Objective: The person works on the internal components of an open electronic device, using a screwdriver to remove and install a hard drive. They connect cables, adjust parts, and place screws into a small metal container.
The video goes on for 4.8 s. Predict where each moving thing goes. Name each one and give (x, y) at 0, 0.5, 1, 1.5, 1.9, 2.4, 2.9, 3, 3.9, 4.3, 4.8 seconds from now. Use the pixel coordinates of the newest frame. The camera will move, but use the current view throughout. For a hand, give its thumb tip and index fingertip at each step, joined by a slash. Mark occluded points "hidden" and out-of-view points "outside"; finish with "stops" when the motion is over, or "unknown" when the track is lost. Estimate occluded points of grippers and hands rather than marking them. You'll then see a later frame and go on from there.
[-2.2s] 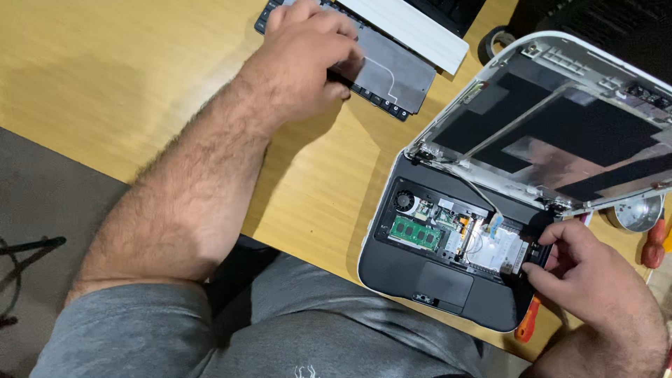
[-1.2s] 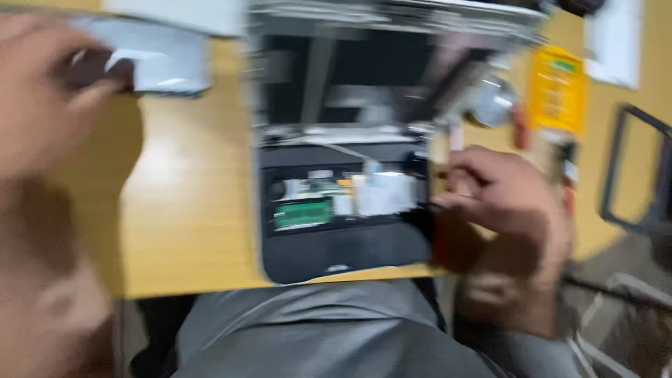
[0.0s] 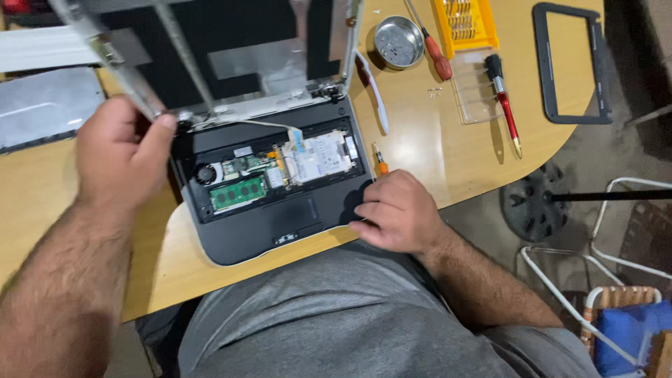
partly disassembled laptop: (262, 139) (275, 132) (268, 133) stops
left hand: (168, 117)/(159, 122) (173, 131)/(168, 112) (166, 146)/(159, 123) (178, 150)/(167, 132) (184, 164)/(167, 137) (187, 166)/(167, 140) (189, 183)/(167, 140) (191, 180)/(166, 143) (199, 209)/(164, 127) (196, 221)/(157, 121) (193, 222)/(156, 130)
right hand: (349, 223)/(359, 213) (349, 213)/(352, 198) (340, 217)/(350, 197) (347, 222)/(354, 202) (354, 229)/(367, 210) (356, 225)/(377, 195) (362, 227)/(381, 199) (364, 228)/(376, 196) (353, 228)/(371, 199) (356, 229)/(365, 199) (361, 229)/(371, 197)

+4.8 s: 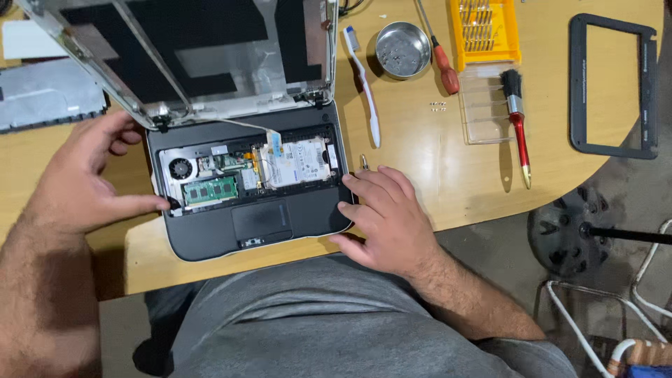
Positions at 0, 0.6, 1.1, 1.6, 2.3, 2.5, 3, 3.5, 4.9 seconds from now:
orange and red precision screwdriver: (364, 166) (369, 198) outside (430, 11) (419, 20) (420, 19) (303, 130) (282, 144) (259, 152)
left hand: (164, 211)/(138, 119) (103, 164)/(70, 122) (202, 188)/(192, 168) (209, 180)/(199, 169) (201, 169)/(191, 161) (201, 169)/(190, 159) (220, 190)/(221, 147) (218, 178)/(227, 163) (217, 173)/(218, 171)
right hand: (327, 240)/(342, 208) (375, 220)/(369, 192) outside outside (426, 2)/outside (430, 3)/outside (326, 118)/(320, 98) (302, 133)/(301, 118) (278, 148)/(278, 135)

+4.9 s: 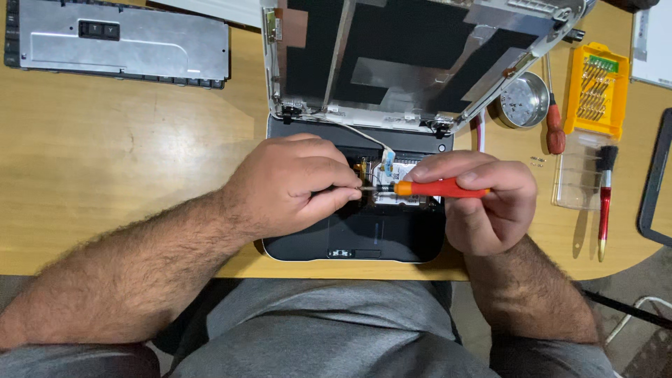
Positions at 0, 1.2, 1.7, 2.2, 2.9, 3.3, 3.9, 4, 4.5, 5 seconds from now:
orange and red precision screwdriver: (428, 189) (596, 118) (585, 107) (435, 196) (375, 179) (375, 177) (374, 178) (374, 176) (371, 176) (420, 193)
left hand: (360, 190)/(359, 188) (330, 139)/(329, 133) (328, 179)/(334, 169) (332, 191)/(338, 182) (328, 192)/(334, 173) (328, 184)/(342, 168) (331, 183)/(336, 171) (327, 173)/(329, 175) (360, 182)/(343, 177) (365, 228)/(368, 167)
right hand: (469, 198)/(469, 183) (571, 105)/(578, 101) (567, 100)/(570, 92) (423, 183)/(401, 183) (364, 173)/(369, 173) (367, 170)/(369, 175) (365, 171)/(368, 171) (367, 169)/(369, 171) (367, 174)/(375, 177) (405, 243)/(417, 202)

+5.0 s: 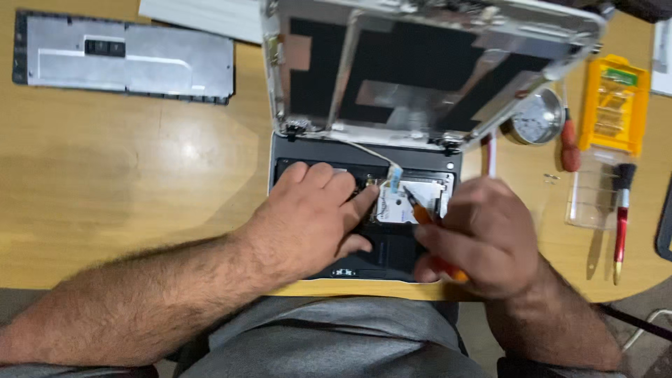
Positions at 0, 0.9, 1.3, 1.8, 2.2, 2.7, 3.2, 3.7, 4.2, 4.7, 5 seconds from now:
orange and red precision screwdriver: (426, 223) (396, 216) (394, 221) (390, 213) (390, 189) (381, 180) (383, 178) (380, 177) (394, 176) (413, 249) (383, 267)
left hand: (370, 250)/(374, 188) (363, 263)/(364, 202) (343, 231)/(345, 192) (334, 218)/(344, 190) (336, 206)/(340, 199) (332, 205)/(334, 199) (351, 227)/(363, 189) (356, 204)/(370, 184) (338, 219)/(361, 181) (351, 228)/(339, 187) (352, 251)/(333, 247)
right hand: (410, 274)/(423, 232) (382, 220)/(393, 214) (382, 222)/(385, 218) (383, 219)/(389, 217) (370, 210)/(375, 196) (369, 196)/(369, 188) (376, 199)/(371, 193) (384, 203)/(370, 186) (379, 200)/(379, 182) (399, 266)/(395, 246) (382, 264)/(366, 253)

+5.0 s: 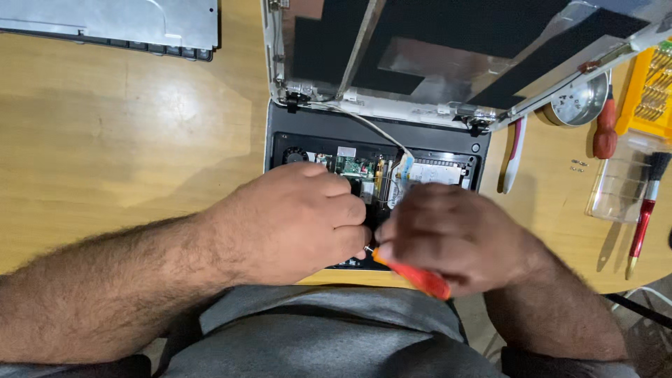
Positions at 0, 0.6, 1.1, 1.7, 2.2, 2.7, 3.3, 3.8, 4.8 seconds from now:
orange and red precision screwdriver: (401, 269) (419, 254) (465, 215) (460, 202) (460, 199) (435, 191) (433, 189) (438, 188) (441, 189)
left hand: (363, 247)/(341, 240) (379, 231)/(370, 219) (368, 250)/(372, 215) (383, 268)/(400, 197) (371, 264)/(389, 193) (374, 263)/(390, 187) (380, 262)/(385, 181) (380, 263)/(381, 176) (379, 264)/(387, 177)
right hand: (398, 264)/(382, 254) (407, 273)/(411, 255) (454, 225)/(460, 208) (445, 208)/(451, 194) (451, 208)/(456, 195) (426, 200)/(429, 181) (419, 196)/(426, 180) (425, 195)/(431, 176) (428, 196)/(436, 177)

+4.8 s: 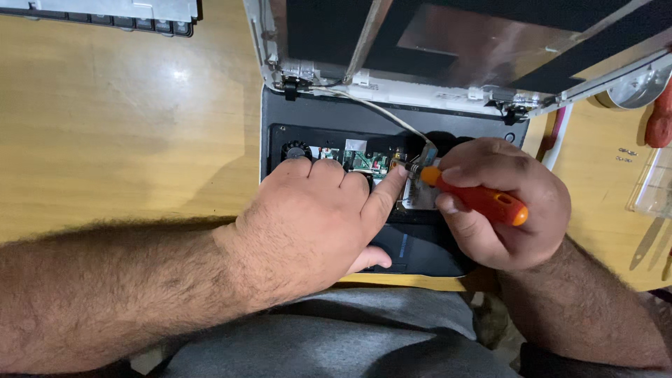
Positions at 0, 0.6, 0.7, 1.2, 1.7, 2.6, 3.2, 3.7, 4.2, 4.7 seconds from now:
orange and red precision screwdriver: (462, 192) (459, 194) (457, 195) (456, 191) (392, 249) (390, 254) (389, 252) (388, 248) stops
left hand: (386, 267)/(398, 172) (386, 268)/(397, 176) (386, 268)/(396, 178) (387, 266)/(395, 170) (352, 227)/(346, 239) (327, 229)/(332, 244) (327, 227)/(333, 243) (354, 239)/(335, 215) (353, 231)/(333, 215) (353, 236)/(351, 200)
right hand: (445, 199)/(457, 177) (444, 202)/(453, 182) (440, 203)/(448, 180) (440, 199)/(448, 176) (417, 279)/(394, 263) (390, 160)/(395, 159) (394, 161)/(396, 158) (389, 166)/(403, 168) (395, 162)/(407, 163) (398, 155)/(407, 166)

